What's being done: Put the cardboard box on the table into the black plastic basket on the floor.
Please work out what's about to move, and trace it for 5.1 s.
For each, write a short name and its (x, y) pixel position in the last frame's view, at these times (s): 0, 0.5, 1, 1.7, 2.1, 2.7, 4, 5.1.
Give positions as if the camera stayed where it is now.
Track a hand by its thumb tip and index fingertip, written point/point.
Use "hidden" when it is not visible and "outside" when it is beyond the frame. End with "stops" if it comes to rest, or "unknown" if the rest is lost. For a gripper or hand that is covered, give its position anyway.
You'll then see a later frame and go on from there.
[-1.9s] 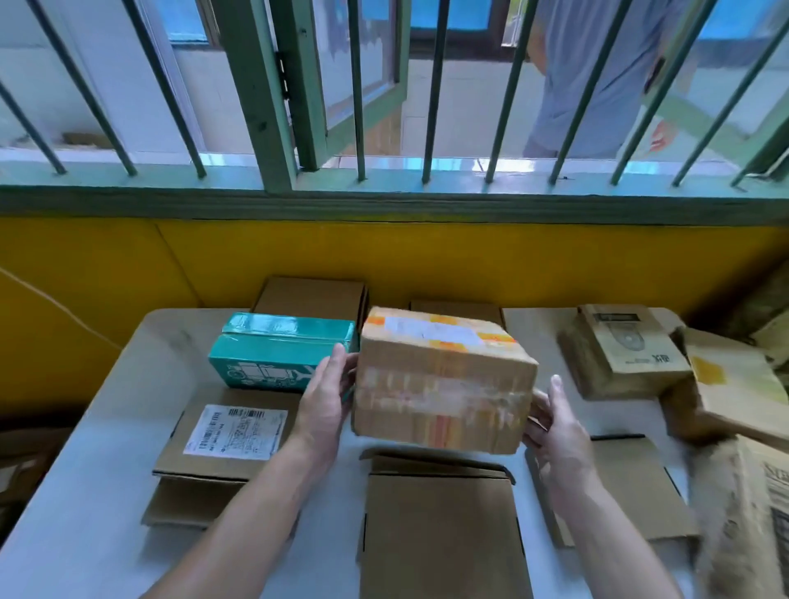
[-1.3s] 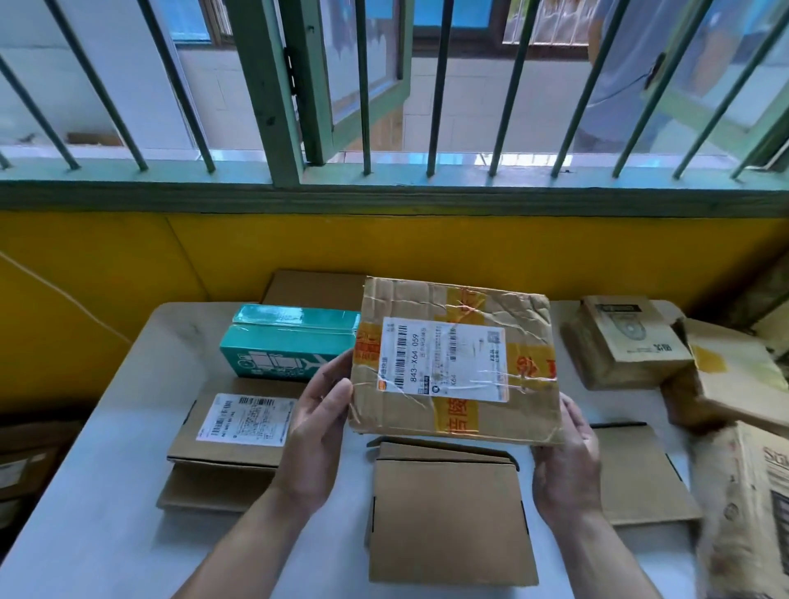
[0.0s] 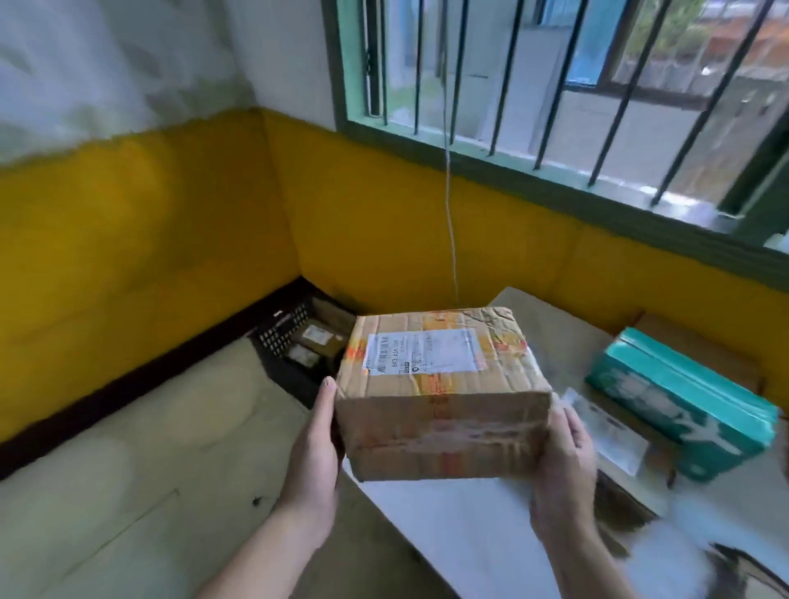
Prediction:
cardboard box with orange printed tape: (441, 390) (248, 329) (260, 266) (301, 307) (319, 347) (317, 356) (317, 358) (296, 329)
left hand: (336, 378)/(377, 376) (171, 338)/(203, 343) (225, 281)/(230, 270) (287, 321)/(293, 313) (305, 349)/(310, 350) (309, 348)/(307, 358) (314, 351)/(309, 361) (276, 326)/(280, 324)
right hand: (546, 398)/(520, 391) (324, 320)/(312, 334) (291, 271)/(300, 274) (316, 322)/(320, 324) (326, 356)/(335, 360) (327, 370)/(338, 376) (325, 373)/(349, 367) (305, 338)/(307, 342)

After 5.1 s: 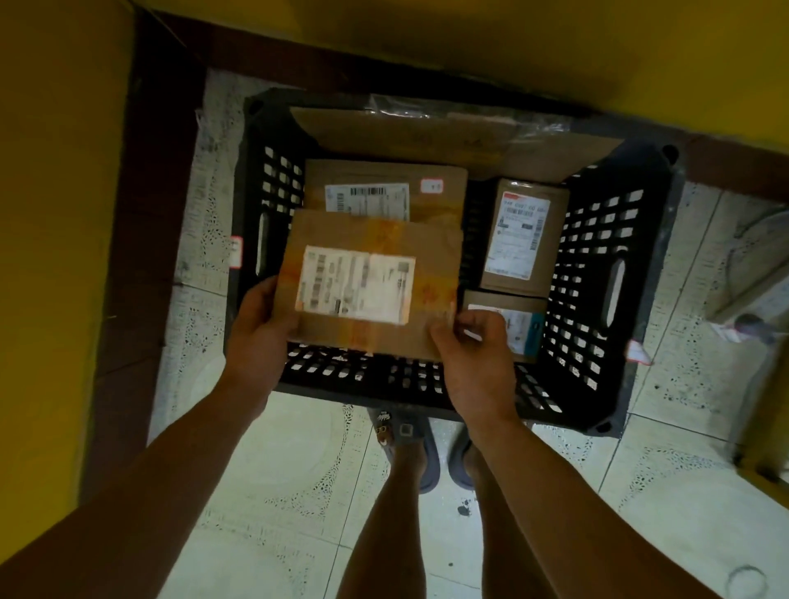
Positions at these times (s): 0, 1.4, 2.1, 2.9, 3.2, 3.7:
cardboard box with orange printed tape: (367, 284) (368, 309) stops

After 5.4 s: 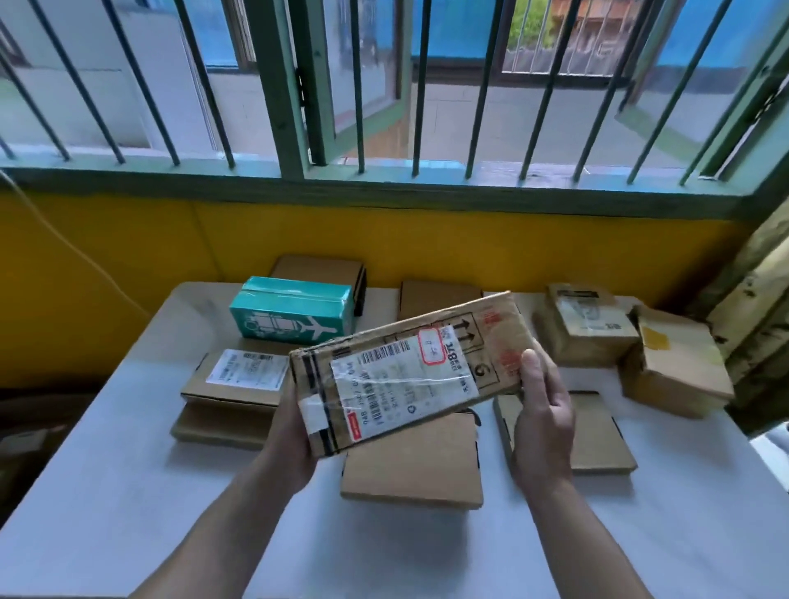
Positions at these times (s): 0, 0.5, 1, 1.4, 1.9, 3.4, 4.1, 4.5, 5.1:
SukGarden printed cardboard box: (417, 373) (455, 339) (376, 363) (227, 463) outside outside outside outside (8, 432)
right hand: (529, 356)/(521, 336) (725, 403)/(696, 368) (499, 350)/(493, 334) (305, 384)/(301, 384) outside outside (21, 412)/(30, 405) (17, 420)/(33, 409) (6, 457)/(26, 457)

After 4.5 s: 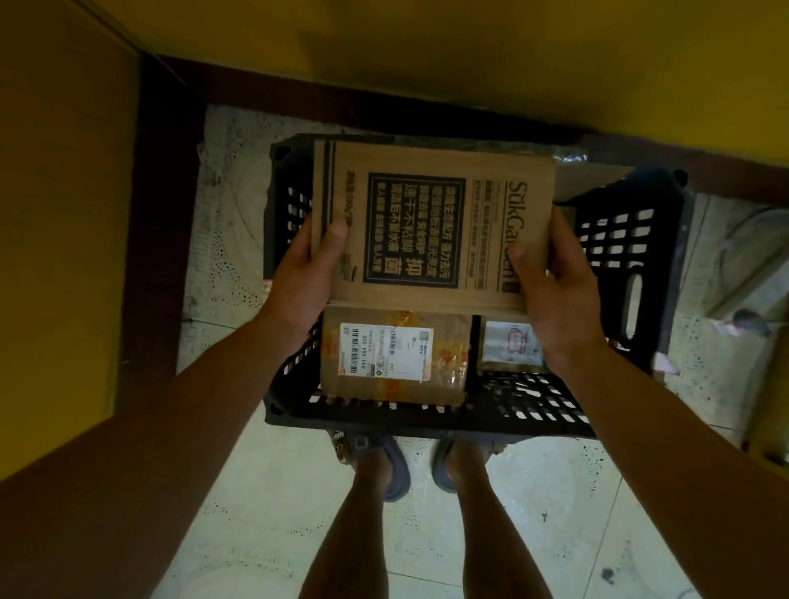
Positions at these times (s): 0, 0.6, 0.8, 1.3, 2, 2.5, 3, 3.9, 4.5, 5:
SukGarden printed cardboard box: (432, 230) (530, 294) (562, 316) (559, 323) (540, 312) (555, 304) stops
left hand: (345, 231)/(347, 216) (475, 259)/(478, 217) (549, 249)/(553, 218) (565, 254)/(601, 231) (534, 252)/(524, 233) (712, 377)/(687, 352) unknown
right hand: (517, 247)/(531, 208) (562, 367)/(560, 345) (575, 389)/(556, 400) (554, 369)/(541, 378) (545, 347)/(560, 315) outside unknown

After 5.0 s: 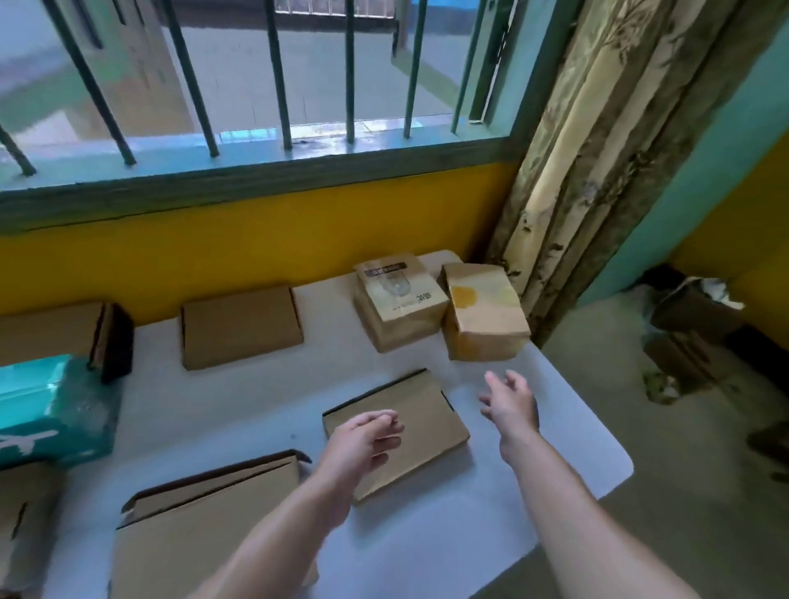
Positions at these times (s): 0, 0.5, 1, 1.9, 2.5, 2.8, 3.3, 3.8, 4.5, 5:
cardboard box with yellow tape patches: (483, 310) (484, 308) (501, 319) (149, 462) (58, 512) (10, 537) outside hidden hidden hidden
left hand: (386, 419)/(400, 418) (418, 383)/(427, 383) (385, 380)/(395, 378) outside/(16, 455) outside outside outside unknown
right hand: (489, 372)/(504, 368) (502, 320)/(517, 327) (529, 360)/(536, 355) (275, 457)/(265, 416) (212, 501)/(200, 495) (171, 528)/(155, 523) outside unknown

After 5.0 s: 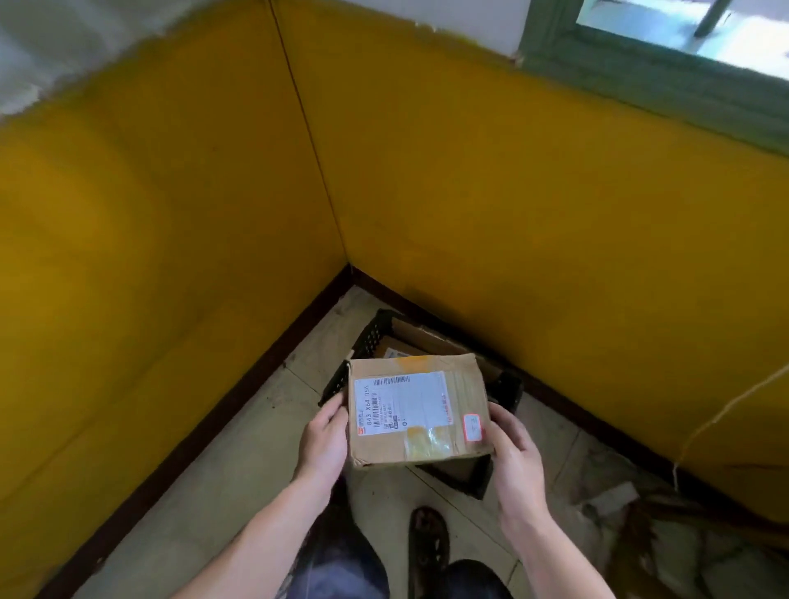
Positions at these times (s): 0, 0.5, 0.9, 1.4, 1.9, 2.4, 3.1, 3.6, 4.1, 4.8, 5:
cardboard box with yellow tape patches: (418, 409) (398, 345) (402, 355) (395, 352) (394, 352) (394, 352) hidden hidden hidden hidden hidden
left hand: (341, 404)/(346, 385) (375, 344)/(378, 331) (390, 358)/(384, 330) (376, 370)/(391, 344) (391, 357)/(396, 351) (436, 380)/(448, 381) outside unknown
right hand: (483, 421)/(483, 405) (420, 360)/(423, 355) (418, 371)/(420, 369) (409, 372)/(411, 366) (411, 377)/(409, 371) (436, 406)/(436, 392) outside unknown

